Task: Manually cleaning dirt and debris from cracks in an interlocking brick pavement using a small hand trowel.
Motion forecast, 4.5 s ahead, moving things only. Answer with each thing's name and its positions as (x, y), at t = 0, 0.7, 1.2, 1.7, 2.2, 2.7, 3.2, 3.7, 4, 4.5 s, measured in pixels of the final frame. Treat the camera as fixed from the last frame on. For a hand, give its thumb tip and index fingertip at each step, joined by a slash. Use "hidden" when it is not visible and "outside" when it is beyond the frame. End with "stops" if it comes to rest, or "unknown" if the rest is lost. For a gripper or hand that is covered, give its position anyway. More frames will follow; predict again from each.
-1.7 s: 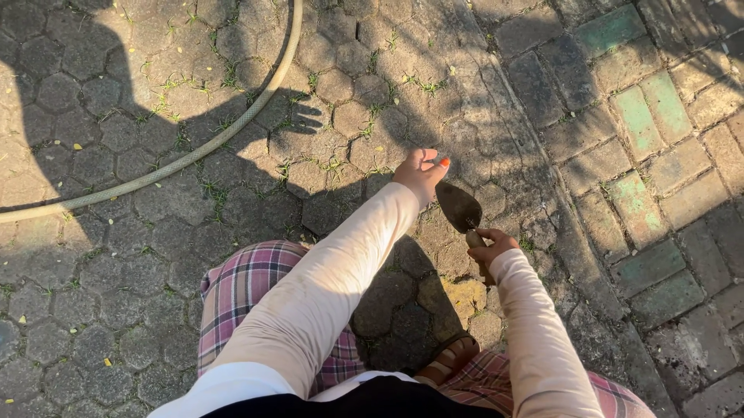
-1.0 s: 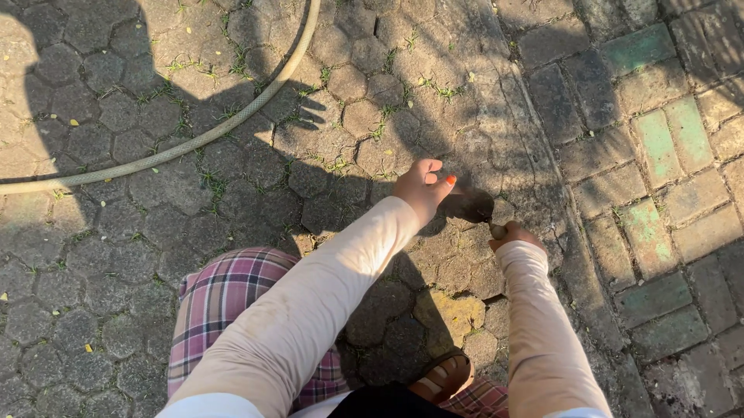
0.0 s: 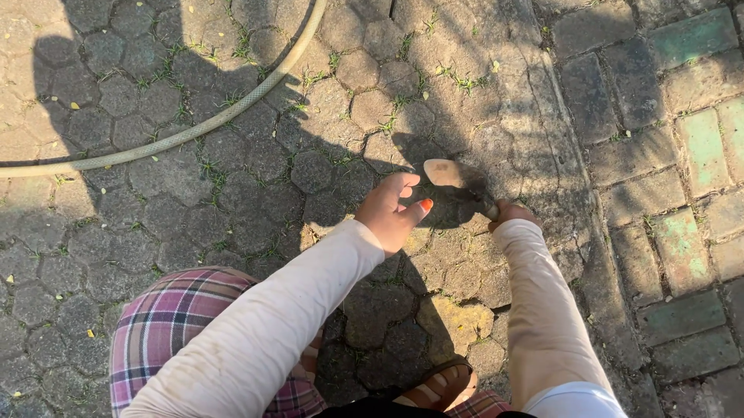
metal hand trowel with wooden handle: (468, 187) (478, 211) (520, 217) (498, 216) (473, 182) (461, 185) (460, 182) (494, 177) (480, 170) (462, 187)
left hand: (428, 205)/(414, 179) (432, 203)/(420, 178) (447, 191)/(435, 168) (448, 167)/(439, 152) (450, 168)/(443, 152) (446, 171)/(438, 154) (444, 172)/(437, 154) (449, 177)/(440, 157) (447, 175)/(438, 155) (444, 173)/(436, 154)
right hand: (492, 227)/(492, 224) (493, 256)/(493, 247) (499, 260)/(513, 253) (464, 244)/(472, 250) (452, 223)/(470, 222) (459, 219)/(468, 222) (465, 220)/(478, 224) (462, 217)/(480, 220) (459, 211)/(467, 217) (454, 223)/(467, 226)

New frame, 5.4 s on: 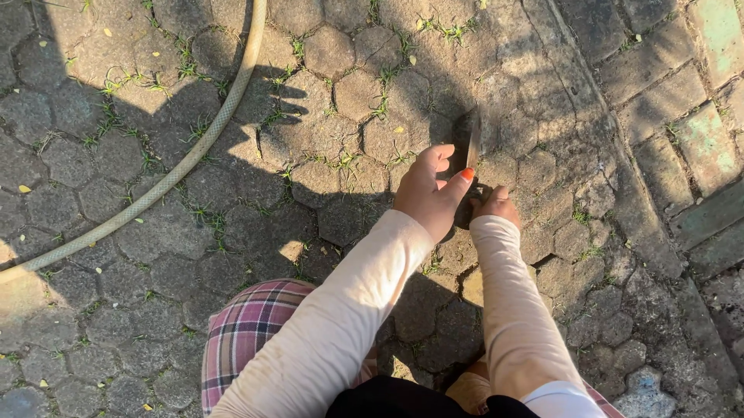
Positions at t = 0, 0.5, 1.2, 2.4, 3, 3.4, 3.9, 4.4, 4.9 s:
metal hand trowel with wooden handle: (472, 158) (672, 162) (639, 208) (618, 197) (616, 203) (603, 207) (596, 170) (638, 120) (542, 114)
left hand: (467, 172)/(447, 147) (457, 182)/(461, 158) (463, 180)/(464, 166) (498, 165)/(495, 151) (509, 141)/(505, 132) (517, 182)/(511, 177) (537, 172)/(533, 187) (489, 134)/(478, 113) (457, 67)/(441, 58)
right hand: (472, 205)/(494, 197) (674, 221)/(700, 220) (635, 251)/(654, 253) (623, 243)/(638, 234) (613, 247)/(623, 231) (592, 252)/(600, 234) (587, 214)/(597, 197) (638, 146)/(632, 144) (540, 158)/(552, 150)

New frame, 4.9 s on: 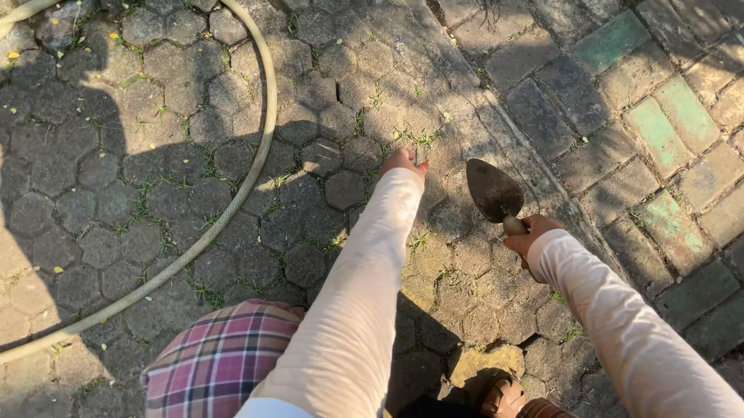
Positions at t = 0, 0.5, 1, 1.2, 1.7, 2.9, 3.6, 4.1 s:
metal hand trowel with wooden handle: (502, 206) (469, 233) (482, 215) (472, 217) (464, 195) hidden hidden hidden
left hand: (425, 169)/(413, 162) (400, 148)/(390, 142) (404, 158)/(400, 149) (398, 162)/(394, 154) (400, 180)/(391, 169) unknown
right hand: (504, 244)/(517, 236) (453, 271)/(477, 257) (477, 249)/(491, 230) (471, 258)/(481, 236) (448, 224)/(463, 220) unknown

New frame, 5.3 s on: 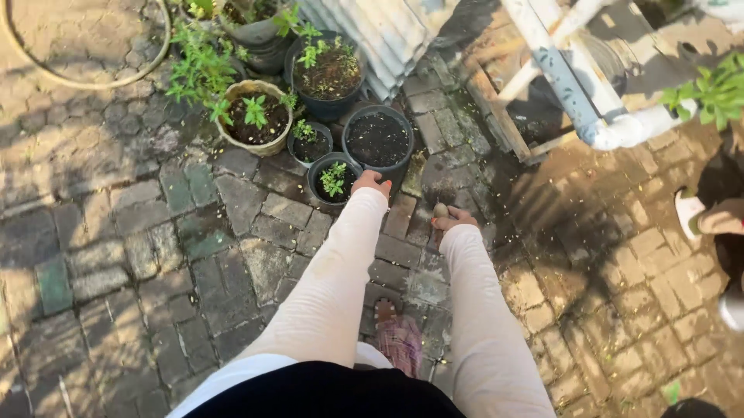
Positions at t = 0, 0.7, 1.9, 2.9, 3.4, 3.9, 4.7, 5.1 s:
metal hand trowel with wooden handle: (441, 192) (224, 156) outside outside outside outside outside outside
left hand: (388, 185)/(377, 180) (195, 207)/(183, 211) outside outside outside outside outside outside
right hand: (435, 225)/(447, 211) (241, 178)/(239, 164) outside outside outside outside outside outside

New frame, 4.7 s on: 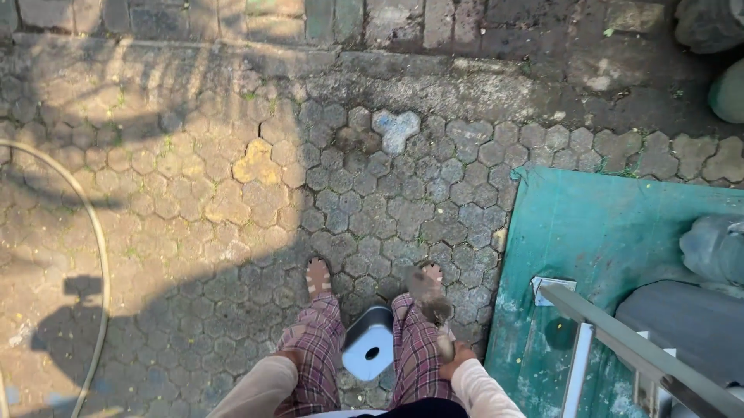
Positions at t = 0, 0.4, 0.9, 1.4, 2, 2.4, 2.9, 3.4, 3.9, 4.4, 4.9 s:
metal hand trowel with wooden handle: (435, 308) (443, 348) (458, 228) (451, 226) (483, 243) (478, 232) (453, 211) (463, 198) (454, 221) (452, 198) (437, 185)
left hand: (277, 337)/(274, 325) (270, 365)/(266, 349) (342, 249)/(339, 237) (362, 217)/(356, 199) (410, 229)/(401, 208) (421, 233)/(421, 210) (384, 210)/(402, 192) (376, 208)/(392, 188) (376, 210)/(394, 191) (375, 203)/(391, 186) (371, 197)/(384, 178)
right hand: (447, 371)/(457, 349) (451, 413)/(464, 389) (455, 273)/(468, 259) (451, 257)/(462, 242) (476, 267)/(489, 253) (480, 258)/(490, 244) (460, 225)/(466, 215) (467, 222)/(473, 212) (462, 240)/(468, 228) (455, 221)/(469, 211) (446, 214)/(450, 205)

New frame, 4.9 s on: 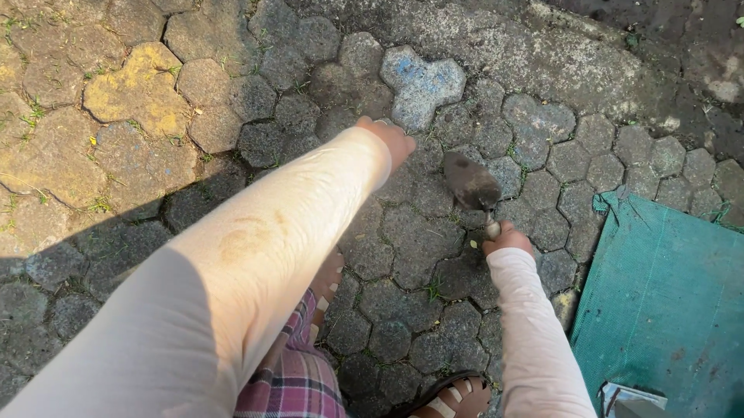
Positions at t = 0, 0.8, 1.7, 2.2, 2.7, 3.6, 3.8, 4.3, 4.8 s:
metal hand trowel with wooden handle: (479, 192) (474, 228) (661, 325) (613, 345) (603, 354) (594, 344) (595, 343) (594, 341) (540, 318)
left hand: (369, 178)/(401, 148) (359, 195)/(398, 166) (430, 282)/(465, 273) (427, 291)/(427, 274) (416, 290)/(427, 273) (448, 302)/(429, 276) (429, 289)/(424, 278) (425, 274)/(416, 265) (418, 285)/(417, 276)
right hand: (488, 245)/(495, 231) (476, 282)/(488, 267) (604, 392)/(620, 388) (570, 395)/(576, 385) (562, 403)/(568, 399) (556, 393)/(562, 384) (557, 391)/(563, 381) (556, 386)/(563, 377) (526, 369)/(539, 364)

